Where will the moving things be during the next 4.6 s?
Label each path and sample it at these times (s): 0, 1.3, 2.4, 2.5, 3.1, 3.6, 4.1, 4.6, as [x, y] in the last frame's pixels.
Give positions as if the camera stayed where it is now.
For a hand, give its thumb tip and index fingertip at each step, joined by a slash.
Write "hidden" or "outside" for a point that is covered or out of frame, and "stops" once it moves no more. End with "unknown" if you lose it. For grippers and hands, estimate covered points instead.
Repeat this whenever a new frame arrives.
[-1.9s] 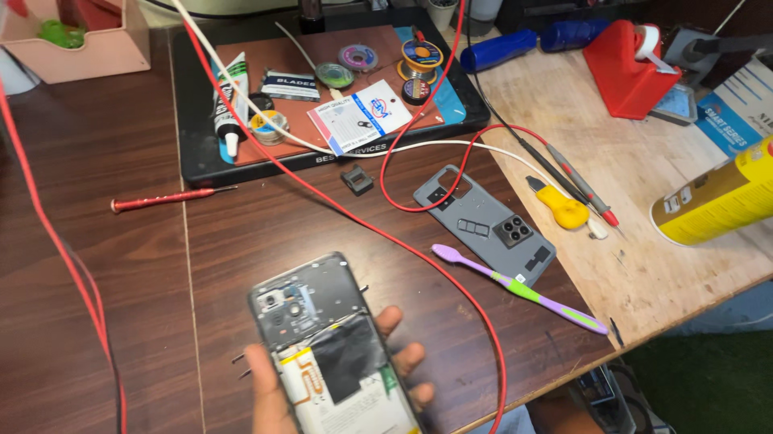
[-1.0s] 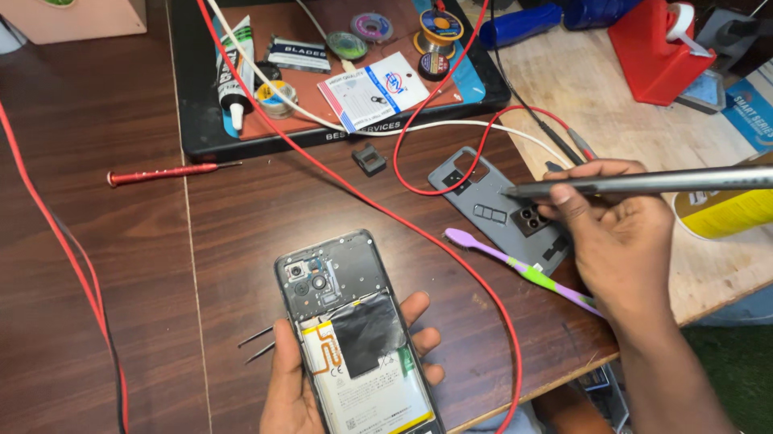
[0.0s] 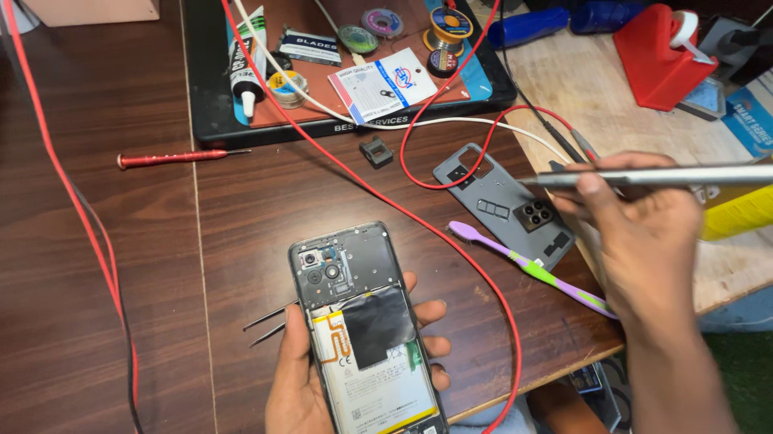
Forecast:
opened smartphone with exposed battery: [366, 333] [372, 332] [373, 333] [372, 333] [372, 332] [383, 328] [381, 312] [380, 318]
silver electric screwdriver: [662, 177] [580, 234] [587, 279] [588, 279] [591, 282] [607, 287] [607, 298] [618, 301]
left hand: [286, 304]/[403, 279] [288, 319]/[412, 274] [286, 315]/[406, 271] [288, 315]/[408, 273] [287, 314]/[404, 270] [299, 319]/[405, 272] [307, 301]/[389, 254] [307, 299]/[416, 266]
right hand: [587, 173]/[604, 158] [524, 252]/[515, 240] [516, 284]/[537, 260] [517, 282]/[538, 258] [514, 283]/[537, 262] [518, 286]/[543, 265] [520, 287]/[539, 273] [522, 291]/[540, 273]

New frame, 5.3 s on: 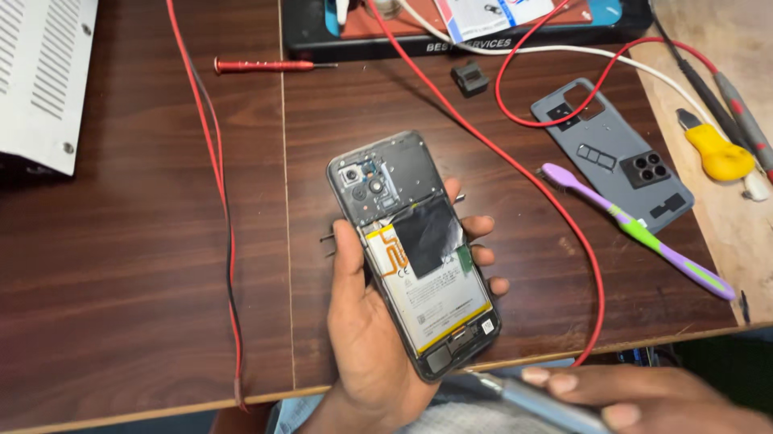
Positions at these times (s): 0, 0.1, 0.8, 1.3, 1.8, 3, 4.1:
opened smartphone with exposed battery: [414, 253] [411, 254] [398, 262] [406, 258] [407, 252] [415, 258] [417, 251]
silver electric screwdriver: [574, 418] [538, 425] [487, 426] hidden hidden outside [685, 300]
left hand: [333, 226]/[449, 185] [330, 226]/[445, 188] [318, 236]/[436, 199] [326, 232]/[436, 188] [328, 228]/[435, 188] [327, 229]/[456, 197] [331, 223]/[454, 183]
right hand: [652, 432]/[609, 405] outside/[571, 409] [518, 389]/[498, 366] [496, 347]/[496, 316] [486, 339]/[499, 313] [662, 138]/[688, 114] [631, 308]/[620, 286]

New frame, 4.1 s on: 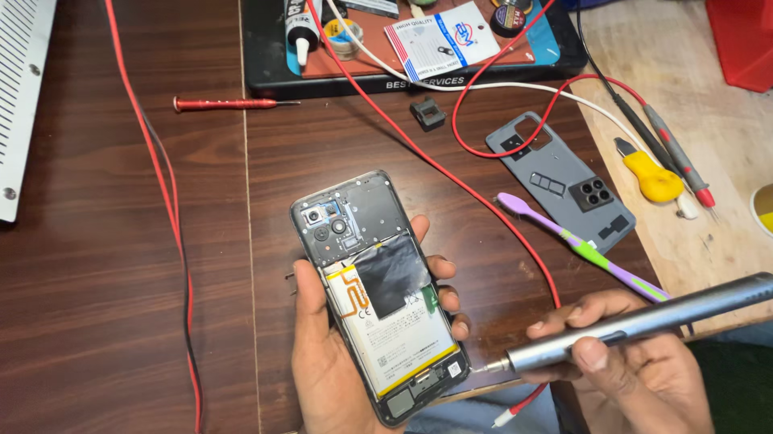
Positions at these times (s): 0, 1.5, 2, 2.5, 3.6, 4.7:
silver electric screwdriver: [634, 324] [616, 317] [618, 314] [694, 331] [620, 331] [619, 328]
right hand: [587, 335]/[576, 313] [566, 336]/[558, 317] [569, 325]/[557, 310] [649, 329]/[656, 313] [578, 348]/[568, 326] [555, 344]/[556, 322]

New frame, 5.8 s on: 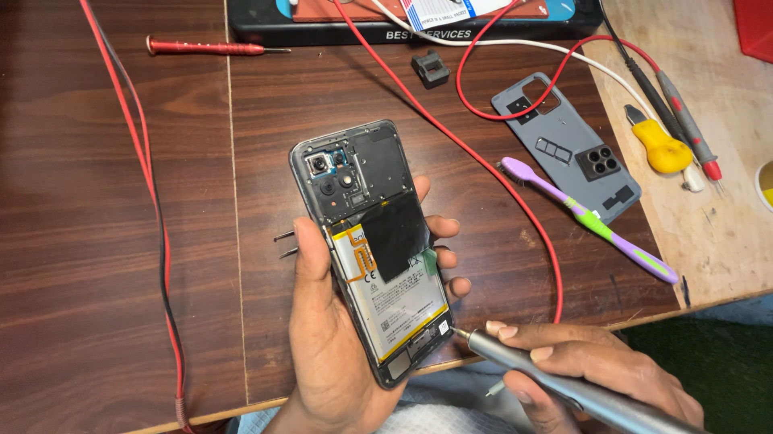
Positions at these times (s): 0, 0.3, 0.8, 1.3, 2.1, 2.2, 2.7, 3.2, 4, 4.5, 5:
silver electric screwdriver: [586, 394] [591, 389] [574, 391] outside [628, 287] [623, 291] [613, 292] [606, 338] [566, 373] [566, 374] outside
left hand: [289, 225]/[416, 184] [289, 225]/[416, 184] [285, 233]/[407, 192] [278, 232]/[414, 202] [287, 217]/[417, 180] [286, 215]/[414, 177] [285, 215]/[415, 177] [283, 215]/[413, 177] [273, 217]/[401, 179] [280, 222]/[404, 183] [280, 225]/[418, 195]
right hand: [510, 366]/[547, 347] [516, 365]/[550, 347] [504, 368]/[545, 349] [670, 118]/[689, 102] [591, 297]/[584, 269] [575, 307]/[574, 279] [557, 305]/[558, 283] [542, 324]/[570, 305] [494, 349]/[529, 327] [485, 350]/[521, 327] [669, 120]/[685, 102]

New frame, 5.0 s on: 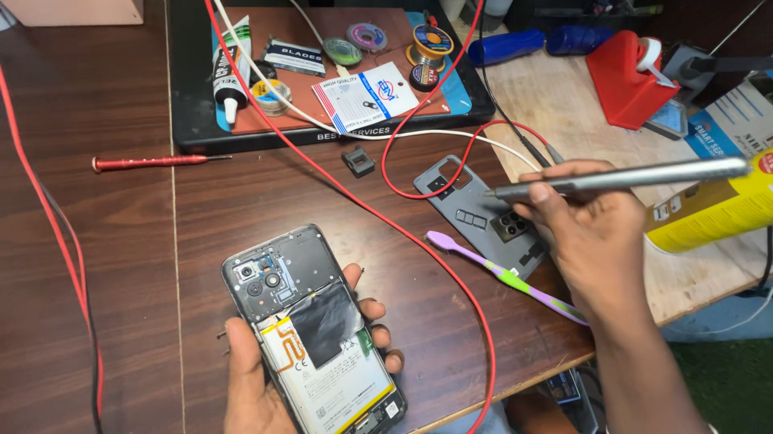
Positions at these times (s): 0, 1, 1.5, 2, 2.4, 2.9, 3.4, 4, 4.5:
silver electric screwdriver: [620, 180] [510, 334] [498, 339] [498, 343] [501, 340] [498, 343] [487, 430] outside outside
left hand: [222, 319]/[351, 274] [225, 310]/[343, 261] [221, 312]/[339, 263] [222, 313]/[342, 263] [223, 312]/[340, 265] stops
right hand: [540, 191]/[550, 177] [468, 363]/[463, 344] [454, 368]/[454, 347] [452, 373]/[454, 348] [459, 366]/[457, 346] [449, 375]/[453, 350] outside/[440, 394] outside outside/[437, 433]

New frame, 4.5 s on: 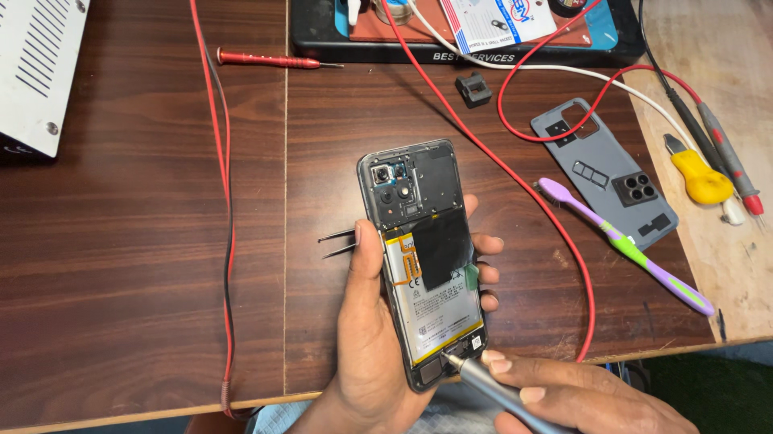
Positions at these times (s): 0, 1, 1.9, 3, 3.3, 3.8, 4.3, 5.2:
opened smartphone with exposed battery: [422, 263] [416, 271] [449, 279] [454, 280] [454, 281] [449, 278] [460, 284] [463, 276]
silver electric screwdriver: [531, 415] outside [728, 189] [730, 250] [730, 273] [731, 277] [741, 271] [665, 367]
left hand: [354, 225]/[467, 204] [337, 234]/[460, 216] [377, 247]/[486, 222] [379, 238]/[492, 222] [381, 239]/[490, 221] [378, 237]/[488, 216] [389, 238]/[507, 227] [388, 234]/[509, 221]
right hand: [520, 433]/[538, 388] [667, 153]/[680, 136] [652, 201]/[638, 194] [615, 233]/[646, 229] [612, 242]/[651, 237] [626, 247]/[673, 233] [636, 247]/[676, 238] [621, 338]/[621, 297]

